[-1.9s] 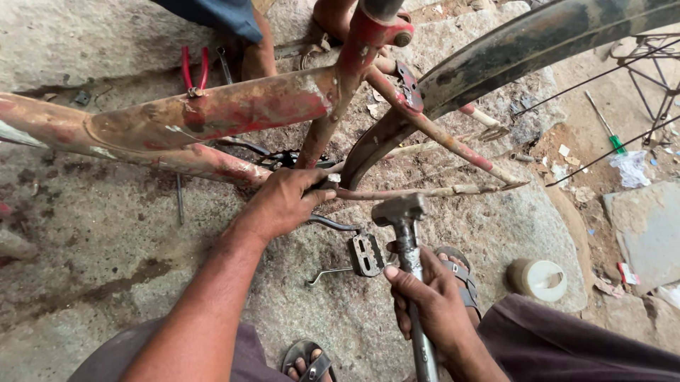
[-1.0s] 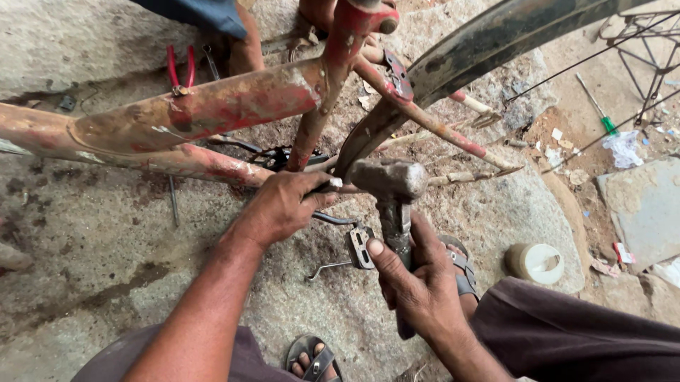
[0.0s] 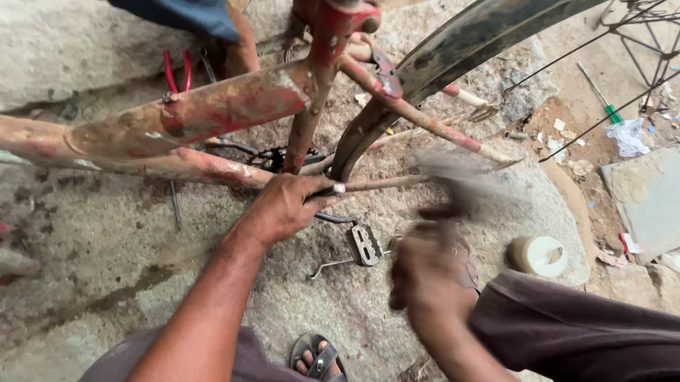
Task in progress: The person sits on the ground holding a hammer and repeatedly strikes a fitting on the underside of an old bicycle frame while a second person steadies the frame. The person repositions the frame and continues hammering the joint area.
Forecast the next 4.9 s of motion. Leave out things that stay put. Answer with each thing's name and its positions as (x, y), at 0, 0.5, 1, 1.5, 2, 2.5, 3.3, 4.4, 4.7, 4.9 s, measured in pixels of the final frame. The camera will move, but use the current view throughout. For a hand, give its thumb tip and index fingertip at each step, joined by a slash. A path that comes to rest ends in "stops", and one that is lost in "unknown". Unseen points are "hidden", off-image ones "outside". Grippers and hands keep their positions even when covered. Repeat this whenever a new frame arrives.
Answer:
steel hammer: (452, 212) (402, 228) (388, 230) (383, 224) (398, 222) (566, 311) (376, 247) (548, 255) (576, 324) (375, 251)
short steel chisel: (327, 192) (316, 183) (315, 194) (306, 195) (310, 194) (312, 203) (313, 191) (302, 204) (309, 210) (310, 215)
left hand: (333, 204)/(335, 186) (329, 193)/(321, 175) (327, 203)/(328, 180) (325, 205)/(325, 183) (323, 204)/(319, 186) (321, 216)/(321, 199) (328, 197)/(329, 179) (316, 211)/(316, 194) (320, 217)/(321, 197) (315, 225)/(323, 207)
right hand: (428, 216)/(405, 227) (386, 234)/(388, 242) (383, 245)/(380, 244) (363, 235)/(373, 232) (383, 235)/(384, 232) (490, 311)/(424, 264) (366, 251)/(376, 273) (505, 327)/(461, 283) outside/(432, 295) (359, 276)/(368, 267)

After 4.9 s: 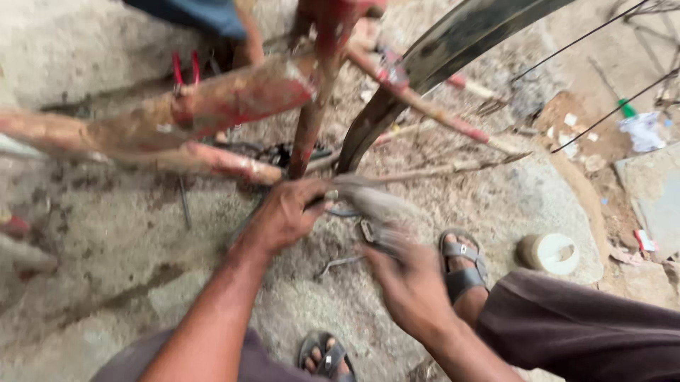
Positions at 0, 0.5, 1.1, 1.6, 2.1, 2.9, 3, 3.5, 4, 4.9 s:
steel hammer: (385, 228) (388, 224) (381, 233) (378, 232) (381, 228) (578, 252) (372, 224) (395, 217) (421, 202) (393, 217)
short steel chisel: (321, 198) (310, 186) (317, 179) (282, 173) (302, 178) (324, 189) (325, 193) (309, 174) (320, 187) (305, 170)
left hand: (326, 207)/(333, 191) (303, 163)/(307, 143) (312, 178)/(331, 168) (302, 172)/(300, 159) (322, 182)/(320, 168) (332, 197)/(330, 182) (330, 202)/(336, 191) (319, 182)/(310, 162) (331, 193)/(326, 181) (322, 172)/(316, 154)
right hand: (369, 251)/(378, 245) (378, 229)/(387, 252) (367, 236)/(377, 259) (363, 236)/(375, 260) (369, 233)/(379, 257) (448, 265)/(421, 248) (355, 235)/(379, 227) (380, 222)/(389, 245) (407, 226)/(403, 237) (379, 221)/(388, 246)

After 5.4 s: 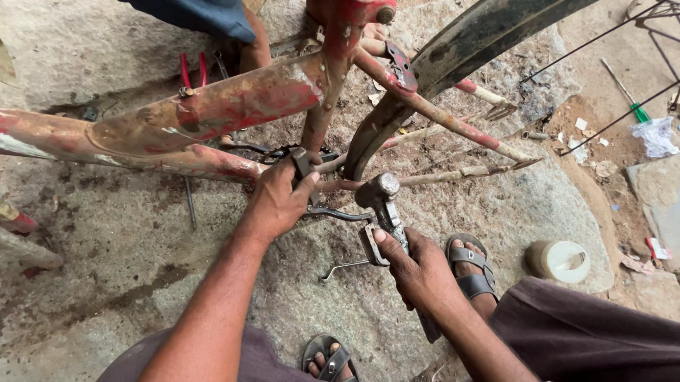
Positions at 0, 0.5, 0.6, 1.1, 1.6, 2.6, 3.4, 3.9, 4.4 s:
steel hammer: (395, 229) (381, 237) (375, 239) (363, 228) (320, 228) (380, 221) (369, 235) (364, 213) (342, 205)
short steel chisel: (304, 173) (296, 178) (294, 178) (295, 180) (299, 198) (299, 189) (315, 212) (293, 186) (310, 190)
left hand: (317, 174)/(316, 166) (309, 184)/(308, 178) (307, 186)/(306, 179) (304, 191)/(305, 177) (315, 208)/(315, 188) (311, 193)/(310, 188) (324, 216)/(321, 201) (307, 190)/(305, 188) (321, 196)/(315, 185)
right hand: (380, 234)/(393, 260) (366, 240)/(380, 266) (361, 244)/(374, 265) (347, 242)/(360, 264) (353, 212)/(332, 260) (366, 232)/(382, 257) (356, 248)/(392, 259) (351, 230)/(371, 245) (292, 235)/(317, 247)

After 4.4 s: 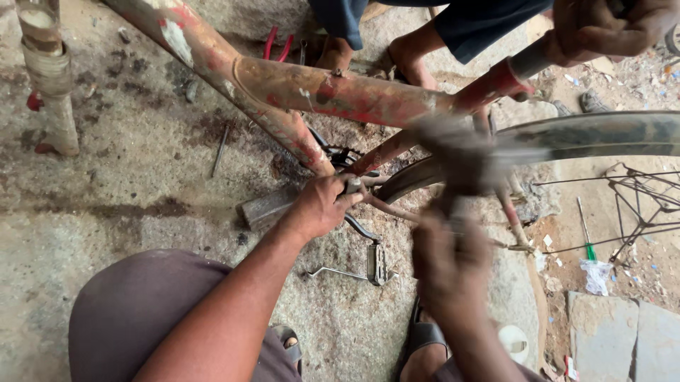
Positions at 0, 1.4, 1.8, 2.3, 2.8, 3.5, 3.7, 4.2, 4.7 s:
steel hammer: (459, 202) (555, 191) (412, 250) (422, 243) (428, 271) (469, 259) (472, 258) (405, 277) (452, 266)
short steel chisel: (352, 187) (357, 189) (349, 195) hidden hidden (383, 222) (382, 219) (366, 218) (388, 221)
left hand: (361, 196)/(357, 185) (368, 197)/(375, 176) (368, 203)/(374, 193) (374, 194)/(377, 184) (363, 223)/(370, 215) (394, 229)/(398, 223) (390, 228)/(398, 219) (369, 231)/(377, 227) (390, 232)/(407, 226)
right hand: (402, 208)/(402, 230) (518, 223)/(484, 230) (401, 254)/(415, 279) (407, 254)/(420, 263) (401, 271)/(410, 275) (441, 252)/(442, 271) (444, 254)/(448, 273) (383, 276)/(398, 292) (424, 257)/(430, 281)

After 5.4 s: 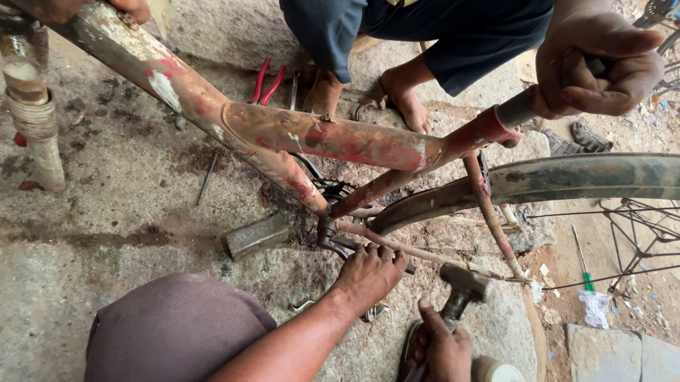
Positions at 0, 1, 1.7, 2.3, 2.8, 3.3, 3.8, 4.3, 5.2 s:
steel hammer: (454, 310) (439, 313) (446, 314) (441, 314) (400, 318) (429, 304) (410, 304) (414, 319) (421, 307)
short steel chisel: (377, 255) (378, 261) (381, 256) (369, 236) (356, 215) (362, 225) (366, 240) (357, 232) (357, 227)
left hand: (386, 266)/(398, 249) (383, 264)/(391, 253) (378, 262)/(391, 248) (373, 222)/(378, 217) (360, 226)/(359, 212) (362, 239)/(368, 221) (362, 250)/(368, 232) (356, 246)/(365, 228) (358, 241)/(358, 226)
right hand: (424, 302)/(432, 330) (427, 296)/(431, 319) (446, 287)/(440, 312) (430, 289)/(430, 313) (382, 292)/(385, 329) (400, 294)/(399, 330) (389, 300)/(400, 327) (391, 314)/(396, 331) (393, 303)/(402, 333)

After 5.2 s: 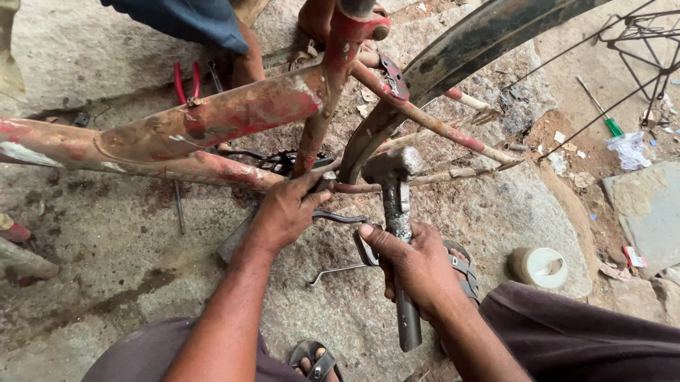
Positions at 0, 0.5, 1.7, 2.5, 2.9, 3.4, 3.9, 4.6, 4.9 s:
steel hammer: (398, 228) (625, 257) (384, 234) (372, 238) (369, 232) (407, 152) (387, 181) (384, 178) (364, 172)
short steel chisel: (323, 181) (332, 195) (307, 179) (299, 181) (296, 184) (314, 195) (295, 179) (296, 180) (293, 185)
left hand: (327, 193)/(325, 180) (334, 203)/(333, 185) (314, 186)/(308, 183) (309, 186)/(312, 175) (307, 185)/(312, 172) (327, 198)/(328, 191) (311, 185)/(309, 173) (312, 185)/(312, 166) (310, 188)/(314, 165)
right hand: (369, 236)/(390, 258) (430, 189)/(443, 226) (354, 253)/(378, 270) (345, 256)/(370, 269) (344, 255)/(368, 265) (368, 202)/(394, 161) (365, 222)/(373, 170) (342, 232)/(382, 152) (334, 238)/(367, 164)

